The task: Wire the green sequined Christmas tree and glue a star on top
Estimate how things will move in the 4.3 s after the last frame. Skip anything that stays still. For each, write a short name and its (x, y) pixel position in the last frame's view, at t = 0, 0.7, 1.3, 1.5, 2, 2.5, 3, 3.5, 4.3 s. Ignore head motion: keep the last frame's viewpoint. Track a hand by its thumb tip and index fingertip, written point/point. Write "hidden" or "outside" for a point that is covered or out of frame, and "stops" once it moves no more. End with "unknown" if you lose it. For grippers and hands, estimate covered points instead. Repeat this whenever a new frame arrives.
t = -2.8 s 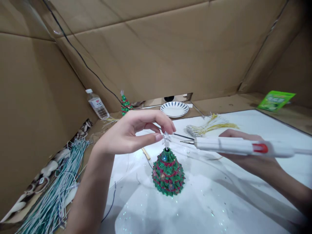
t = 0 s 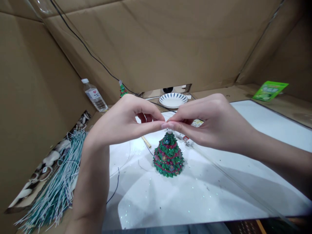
left hand: (173, 129)/(164, 130) (168, 132)/(163, 132) (170, 131)/(162, 133) (170, 132)/(161, 135) (170, 132)/(160, 136) (170, 133)/(158, 137) (163, 133)/(162, 133) (168, 134)/(164, 135) (166, 132)/(161, 138)
right hand: (169, 126)/(174, 133) (165, 128)/(173, 134) (167, 129)/(174, 135) (168, 129)/(174, 136) (170, 128)/(176, 137) (169, 130)/(175, 137) (186, 125)/(180, 136) (176, 133)/(179, 135) (182, 131)/(183, 136)

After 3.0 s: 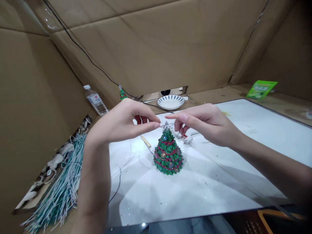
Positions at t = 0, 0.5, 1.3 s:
right hand: (178, 120)/(175, 130) (171, 127)/(174, 130) (176, 126)/(178, 131)

